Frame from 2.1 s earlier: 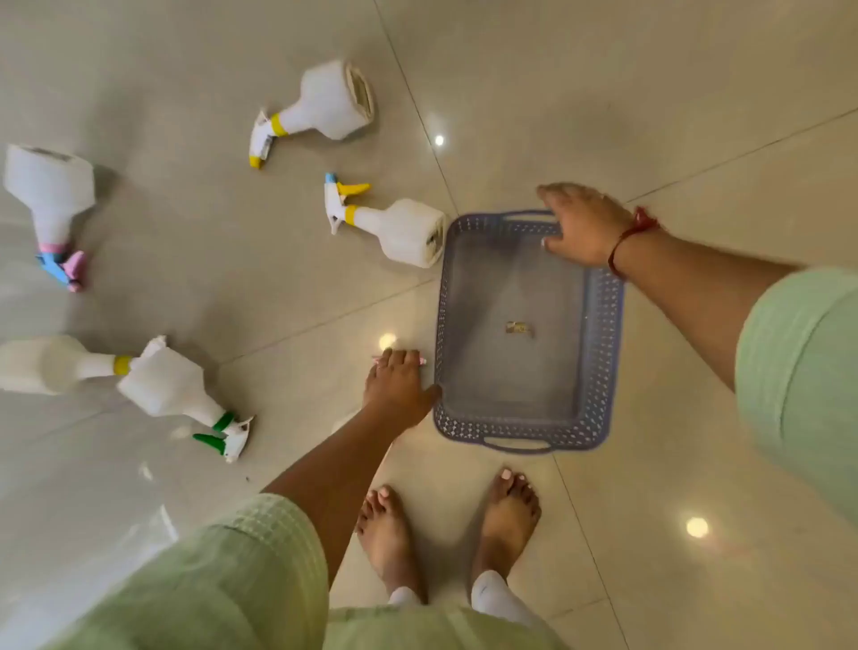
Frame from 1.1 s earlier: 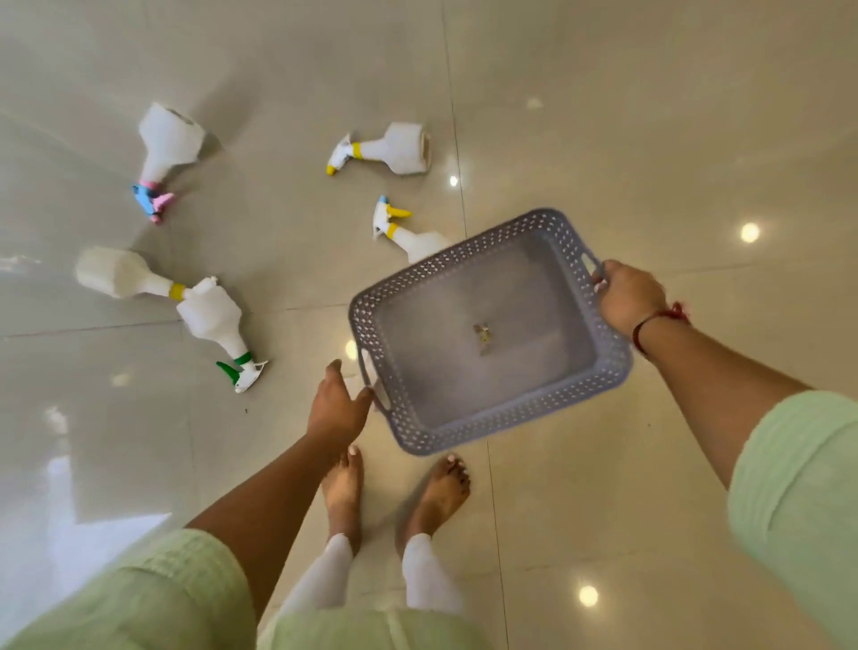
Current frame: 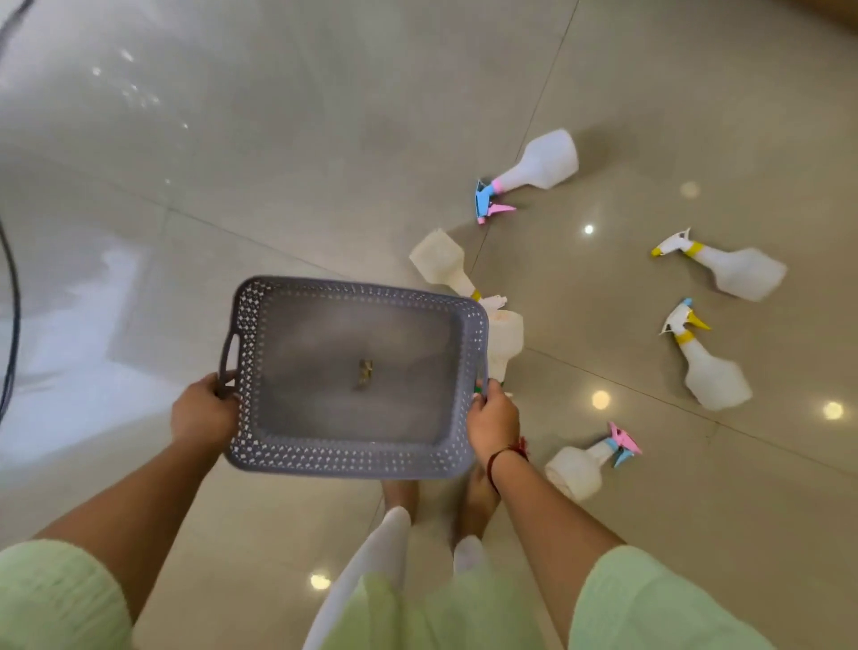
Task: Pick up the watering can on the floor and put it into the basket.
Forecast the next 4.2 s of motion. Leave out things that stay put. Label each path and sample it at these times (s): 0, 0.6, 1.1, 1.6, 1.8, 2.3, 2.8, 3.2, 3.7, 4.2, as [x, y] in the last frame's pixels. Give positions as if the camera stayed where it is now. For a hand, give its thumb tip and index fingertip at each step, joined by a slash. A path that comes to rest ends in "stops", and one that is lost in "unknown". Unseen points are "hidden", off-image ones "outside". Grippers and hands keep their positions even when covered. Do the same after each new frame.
gray perforated plastic basket: [359, 378] [349, 356] [355, 343] stops
spray bottle with pink head and blue trigger: [587, 466] [587, 466] [587, 466] [587, 466] [587, 466] [585, 461] [536, 383] [411, 360] [306, 362] [296, 378]
left hand: [231, 399]/[238, 377] [280, 387]/[256, 370] [344, 363]/[311, 329] [526, 412]/[522, 367] [532, 436]/[534, 394] [549, 438]/[549, 414] [560, 385]/[533, 347] [398, 339]/[373, 326] [283, 372]/[269, 383] [284, 388]/[267, 391]
right hand: [481, 393]/[476, 389] [446, 363]/[441, 359] [457, 380]/[479, 360] [599, 442]/[633, 435] [597, 469]/[638, 478] [575, 449]/[580, 464] [517, 431]/[547, 385] [421, 414]/[427, 352] [371, 400]/[375, 349] [428, 393]/[437, 351]

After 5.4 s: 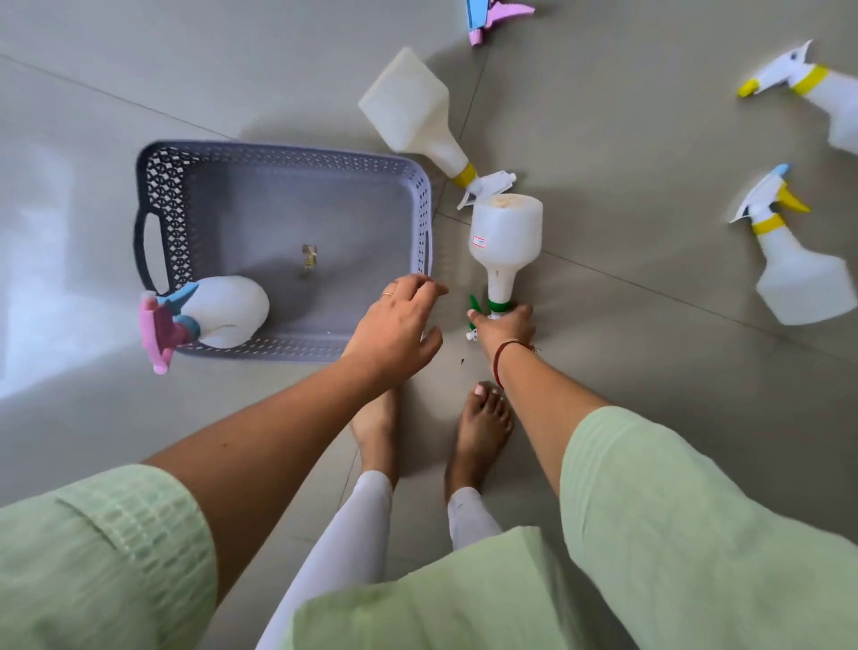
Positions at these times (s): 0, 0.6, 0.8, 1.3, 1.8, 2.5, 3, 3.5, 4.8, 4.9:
spray bottle with green collar and trigger: [504, 248] [480, 224] [409, 250] [205, 231] [202, 242] stops
cream spray bottle with white head and yellow collar: [421, 121] [421, 121] [421, 121] [421, 121] [421, 121] [421, 121] [422, 121] [420, 97] [306, 316] [306, 316]
left hand: [434, 324]/[438, 287] [436, 325]/[433, 285] [366, 319]/[352, 274] [237, 366]/[218, 316] [269, 356]/[249, 316] [403, 283]/[385, 226] [382, 307]/[377, 268] [375, 315]/[360, 276] [279, 383]/[227, 300] [304, 376]/[264, 284]
right hand: [467, 313]/[503, 312] [527, 323]/[539, 311] [465, 283]/[466, 257] [148, 224]/[155, 217] [143, 228]/[111, 222] [462, 227]/[497, 164] [467, 195]/[477, 182] [467, 164]/[486, 150] [318, 339]/[260, 293] [349, 327]/[299, 272]

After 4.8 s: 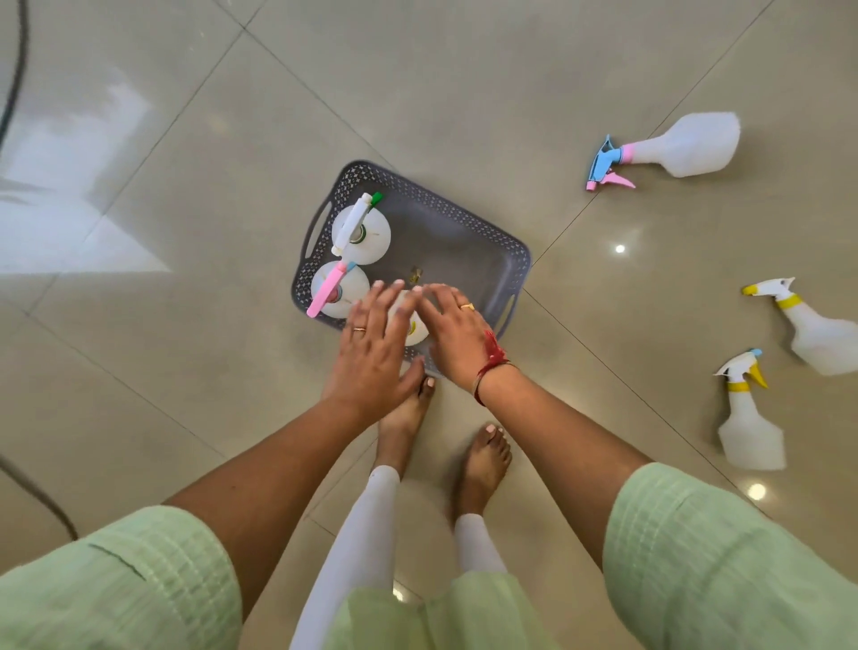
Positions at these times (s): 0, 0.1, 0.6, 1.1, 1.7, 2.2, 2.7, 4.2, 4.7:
spray bottle with yellow trigger and blue nozzle: [748, 423] [748, 423] [748, 423] [748, 423] [687, 415] [578, 324] [439, 270] [417, 252] [417, 252]
left hand: [417, 355]/[412, 289] [441, 357]/[447, 289] [572, 409]/[595, 348] [656, 398]/[673, 347] [623, 402]/[631, 361] [618, 289]/[605, 265] [448, 260]/[435, 240] [706, 274]/[701, 242] [671, 299]/[672, 279]
right hand: [435, 337]/[411, 291] [458, 338]/[442, 288] [622, 389]/[642, 355] [746, 413]/[784, 388] [694, 411]/[709, 402] [575, 335]/[591, 312] [488, 297]/[503, 273] [820, 325]/[831, 300] [774, 321]/[770, 316]

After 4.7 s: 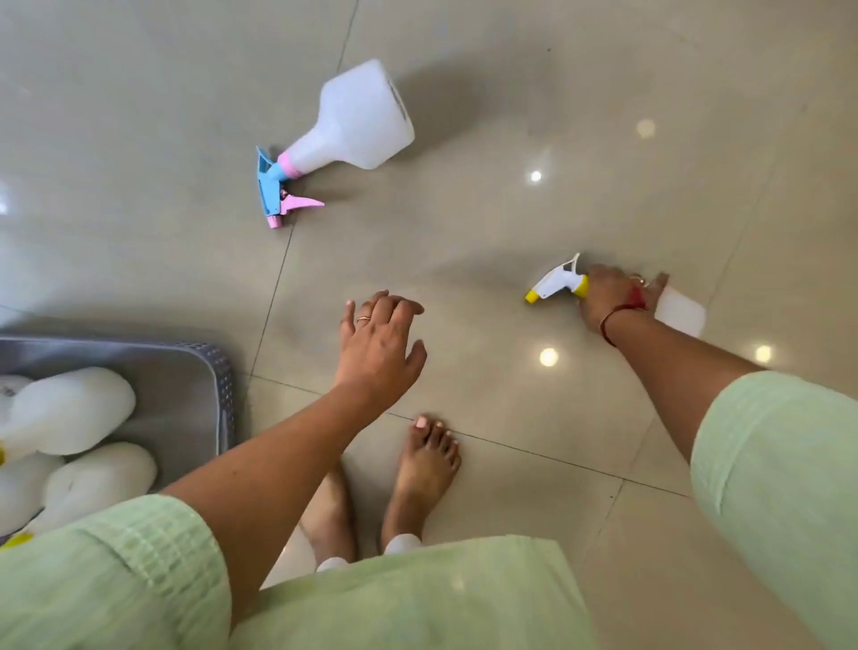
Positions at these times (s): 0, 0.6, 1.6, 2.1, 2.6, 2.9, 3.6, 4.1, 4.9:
spray bottle with yellow nozzle and collar: [637, 299] [298, 348] [108, 417] [29, 560] [103, 556] [131, 530] [144, 519] [156, 517] [156, 517]
spray bottle with blue head and pink trigger: [349, 129] [349, 129] [310, 181] outside [89, 430] [137, 435] [140, 432] [153, 415] [153, 415]
left hand: [417, 340]/[416, 308] [247, 377]/[267, 318] [7, 437]/[74, 414] outside [55, 610]/[55, 587] [89, 586]/[84, 560] [107, 594]/[73, 561] outside outside
right hand: [593, 290]/[594, 279] [274, 363]/[279, 334] [232, 234]/[248, 198] outside [1, 509]/outside [50, 477]/[56, 442] [69, 483]/[47, 473] outside [100, 541]/[184, 498]

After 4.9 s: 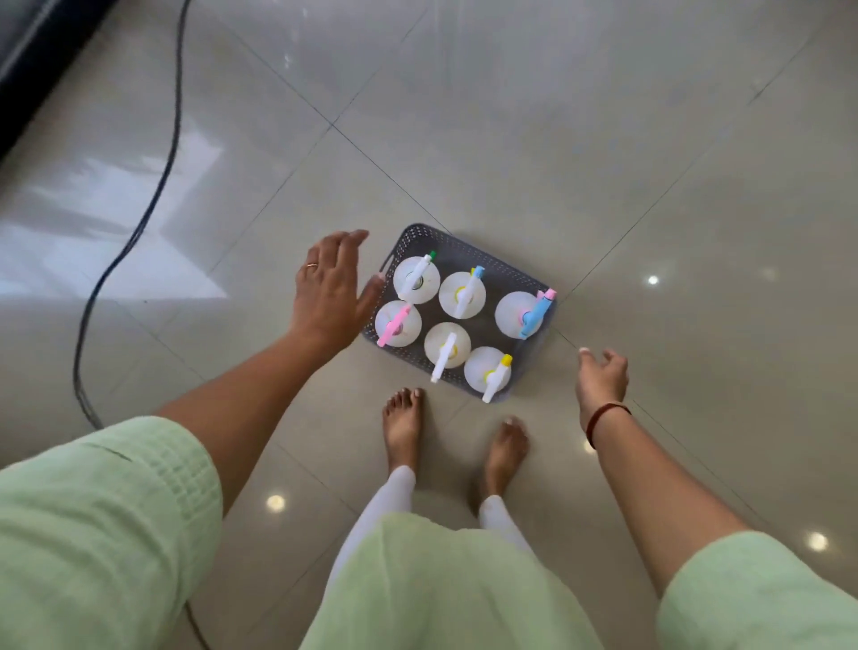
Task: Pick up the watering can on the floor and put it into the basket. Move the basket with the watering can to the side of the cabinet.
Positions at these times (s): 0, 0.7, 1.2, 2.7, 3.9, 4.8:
left hand: [379, 275]/[359, 235] [381, 286]/[375, 276] [385, 294]/[385, 284] unknown
right hand: [581, 348]/[601, 351] [515, 349]/[526, 345] [531, 351]/[532, 340] outside unknown

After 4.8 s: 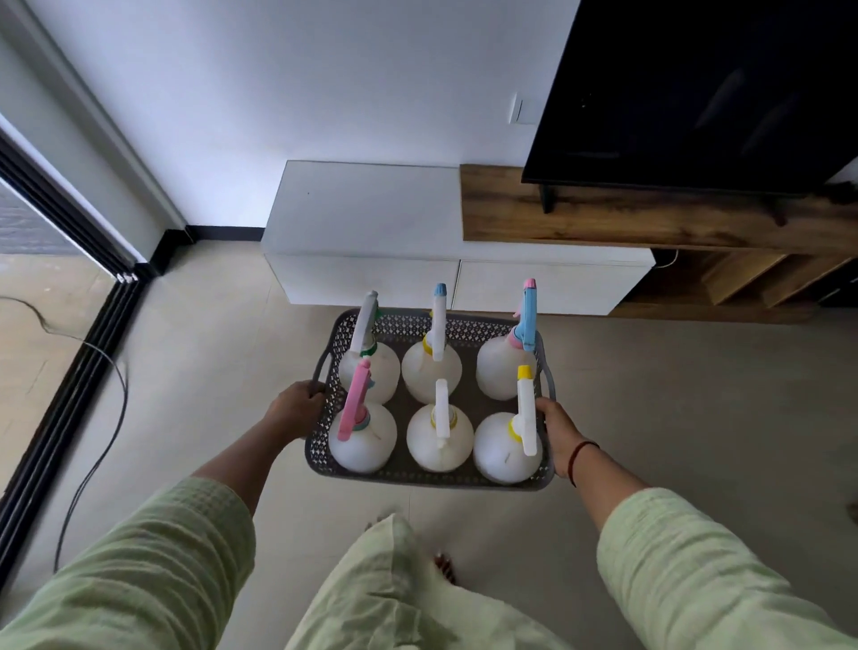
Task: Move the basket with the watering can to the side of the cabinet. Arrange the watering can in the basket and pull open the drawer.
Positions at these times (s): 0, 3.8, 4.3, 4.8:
gray perforated plastic basket: [432, 399] [521, 383] stops
spray bottle with pink head and blue trigger: [361, 426] [361, 426] [361, 426] [523, 364]
spray bottle with green collar and trigger: [369, 362] [369, 362] [369, 362] [571, 362]
left hand: [318, 398]/[332, 398] [507, 339]/[508, 336] [528, 358]/[532, 349] [533, 368]/[529, 357]
right hand: [526, 405]/[522, 417] [531, 437]/[534, 435] [622, 400]/[621, 391] [561, 365]/[571, 357]

